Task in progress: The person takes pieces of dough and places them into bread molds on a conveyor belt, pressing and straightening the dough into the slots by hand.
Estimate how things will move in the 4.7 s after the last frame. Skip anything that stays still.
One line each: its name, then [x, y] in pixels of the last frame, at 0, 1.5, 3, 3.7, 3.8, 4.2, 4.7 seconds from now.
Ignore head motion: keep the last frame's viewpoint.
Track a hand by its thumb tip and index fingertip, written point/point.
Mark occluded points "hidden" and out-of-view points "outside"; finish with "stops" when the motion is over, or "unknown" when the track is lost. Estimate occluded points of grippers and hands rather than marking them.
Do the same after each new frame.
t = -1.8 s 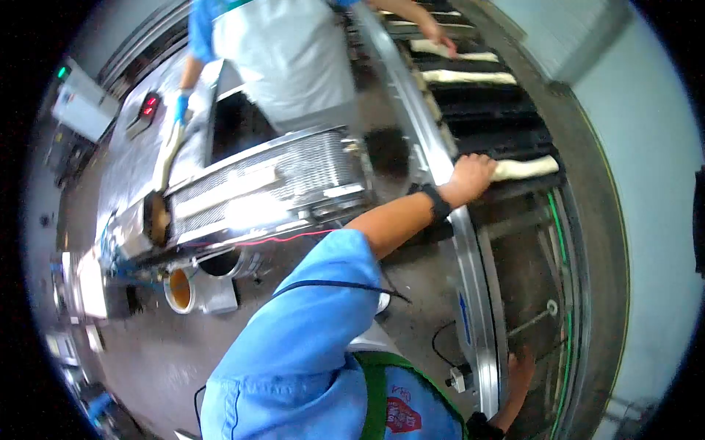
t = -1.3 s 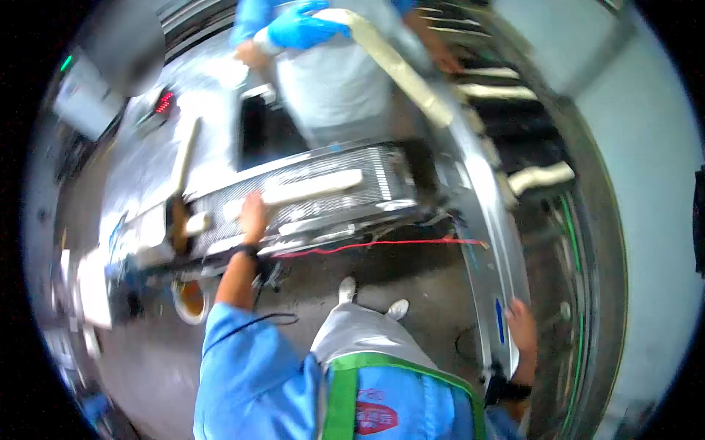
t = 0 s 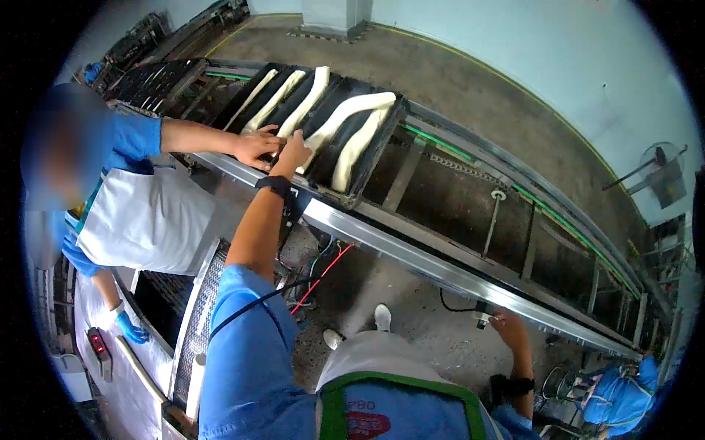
long white dough roll: [334, 121] [339, 90] hidden hidden hidden hidden hidden
left hand: [309, 148]/[300, 133] [345, 126]/[350, 124] [525, 262]/[518, 258] [567, 292]/[562, 279] [572, 296]/[565, 282] [588, 318]/[583, 307] [582, 370]/[574, 353]
right hand: [489, 321]/[495, 310] [503, 299]/[508, 292] [534, 373]/[535, 371] [529, 394]/[530, 392] [535, 394]/[536, 391] [553, 390]/[553, 386] [609, 346]/[620, 341]

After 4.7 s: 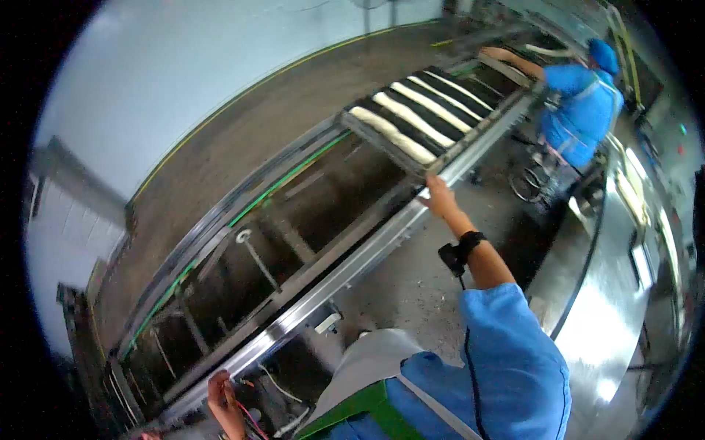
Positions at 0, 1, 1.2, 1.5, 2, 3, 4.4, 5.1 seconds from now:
black five-slot bread mold: [421, 115] [289, 290] [238, 302] hidden hidden hidden hidden hidden
long white dough roll: hidden hidden hidden hidden hidden outside hidden [95, 381]
left hand: [227, 386]/[225, 378] outside outside unknown
right hand: [417, 199]/[427, 174] [258, 335]/[277, 303] [225, 396]/[214, 371] outside outside outside unknown

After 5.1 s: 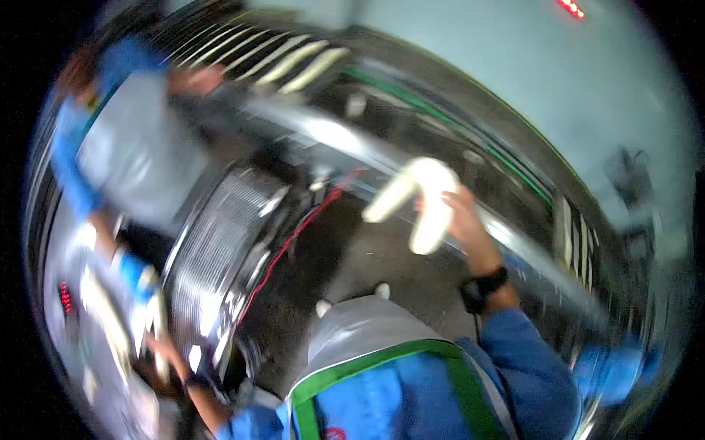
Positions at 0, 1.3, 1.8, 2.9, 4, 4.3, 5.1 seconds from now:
long white dough roll: [430, 176] [554, 240] [461, 226] [356, 293] [581, 352] [593, 352] [613, 340]
long white dough roll: hidden hidden [206, 437] hidden [318, 423] outside outside
left hand: [160, 330]/[147, 329] [399, 275]/[401, 271] [375, 335]/[371, 325] [244, 318]/[231, 304] outside outside outside
right hand: [442, 193]/[425, 180] [579, 256]/[570, 244] [516, 286]/[485, 272] [421, 388]/[405, 365] [604, 375]/[598, 366] [612, 370]/[604, 363] [624, 356]/[617, 351]

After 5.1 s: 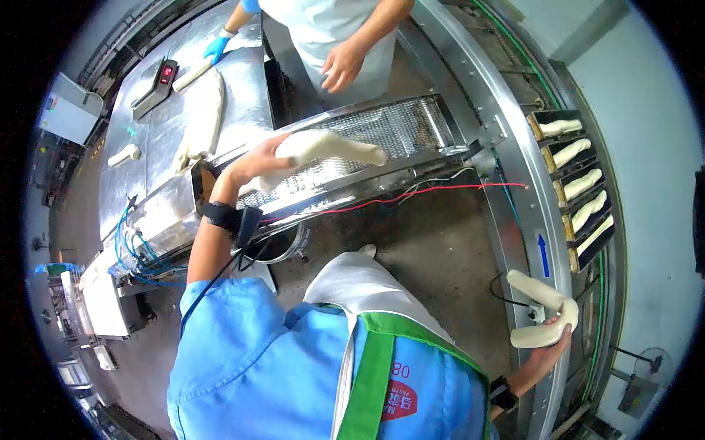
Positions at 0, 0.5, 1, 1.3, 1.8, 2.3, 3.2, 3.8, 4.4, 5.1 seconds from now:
long white dough roll: [566, 311] [553, 331] [532, 388] outside outside outside outside outside [546, 410] [553, 398]
long white dough roll: [302, 147] [294, 181] [387, 95] [487, 91] [348, 195] [380, 357] outside outside [562, 412] [570, 400]
left hand: [295, 165]/[304, 142] [279, 194]/[282, 185] [403, 145]/[421, 128] [577, 244]/[567, 188] [358, 299]/[376, 249] outside/[486, 432] unknown
right hand: [572, 326]/[565, 314] [561, 356]/[559, 344] [545, 427]/[546, 415] outside outside outside outside outside outside outside

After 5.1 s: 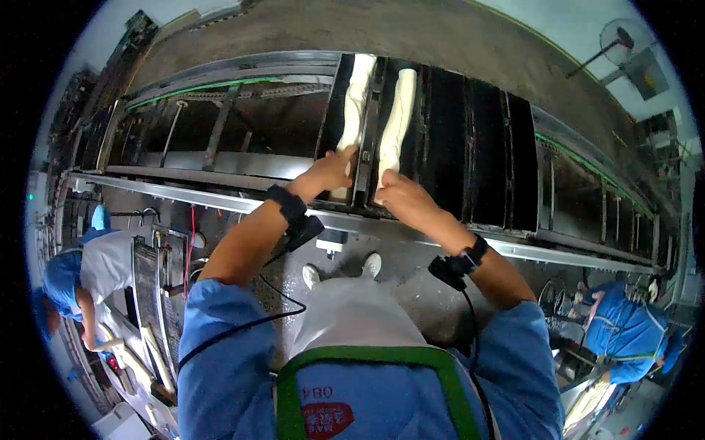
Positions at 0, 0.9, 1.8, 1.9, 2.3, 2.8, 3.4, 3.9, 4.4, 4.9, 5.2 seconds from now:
long white dough roll: [395, 129] [211, 86] stops
long white dough roll: [352, 119] [264, 108] [192, 94] stops
black five-slot bread mold: [432, 143] [336, 132] [333, 110] [313, 116] [248, 125] [244, 108] [235, 117] [226, 118] [217, 112] [229, 98] [239, 89]
long white dough roll: hidden hidden [194, 372] [190, 374] [141, 361] [191, 85] [237, 93] stops
long white dough roll: hidden hidden hidden hidden hidden hidden [163, 383] [163, 383] [179, 377] [99, 274] [214, 76]
left hand: [347, 183]/[353, 147] [226, 196]/[225, 183] [185, 373]/[200, 389] [181, 376]/[192, 386] [137, 366]/[138, 356] [172, 103]/[179, 88] [201, 211]/[192, 196] [184, 373]/[193, 382] [185, 387]/[186, 384] [112, 301]/[106, 282] [206, 90]/[218, 71]
right hand: [385, 206]/[381, 201] [450, 189]/[454, 175] [408, 194]/[429, 179] [390, 200]/[413, 183] [321, 207]/[329, 196] [312, 200]/[314, 187] [309, 192]/[307, 179] [291, 183]/[290, 171] [275, 179]/[276, 170] [283, 180]/[283, 164] [286, 180]/[283, 166]

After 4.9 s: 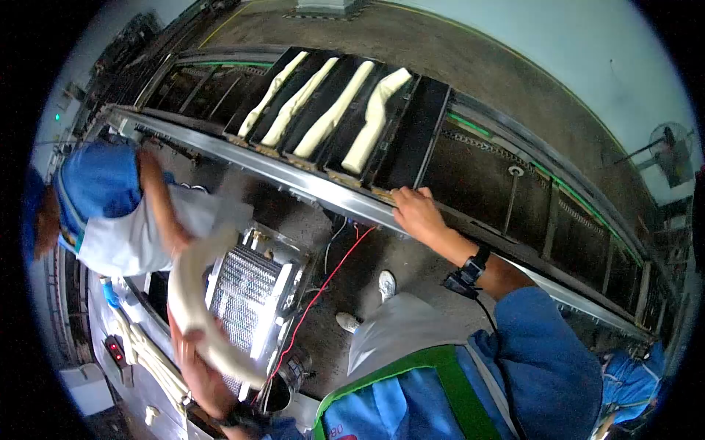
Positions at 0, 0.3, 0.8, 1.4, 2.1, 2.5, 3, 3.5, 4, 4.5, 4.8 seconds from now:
black five-slot bread mold: [336, 115] [344, 108] [353, 111] [350, 109] [335, 111] [341, 111] [313, 107] stops
twisted white dough roll: [374, 117] [374, 117] [376, 114] [377, 113] [363, 111] [374, 117] [275, 152] stops
long white dough roll: [189, 302] [374, 92] [394, 130] stops
long white dough roll: hidden hidden hidden hidden [262, 397] [262, 397] [262, 397] [262, 397] [310, 342] [367, 348] [412, 322]
left hand: [191, 335]/[171, 305] [380, 107]/[378, 89] [360, 159]/[360, 142] [351, 162]/[354, 151] [369, 176]/[356, 163] [394, 182]/[389, 171] [413, 214]/[401, 200] [361, 397]/[351, 391] [318, 385]/[304, 379] [286, 424]/[271, 416] [264, 426]/[252, 420]
right hand: [397, 210]/[397, 194] [398, 209]/[395, 196] [405, 209]/[402, 197] [402, 203]/[398, 187] [379, 91]/[381, 91] [388, 101]/[390, 96] [522, 233]/[520, 218] [522, 318]/[521, 313] [432, 391]/[422, 380] [362, 376]/[353, 368] [428, 359]/[404, 353]

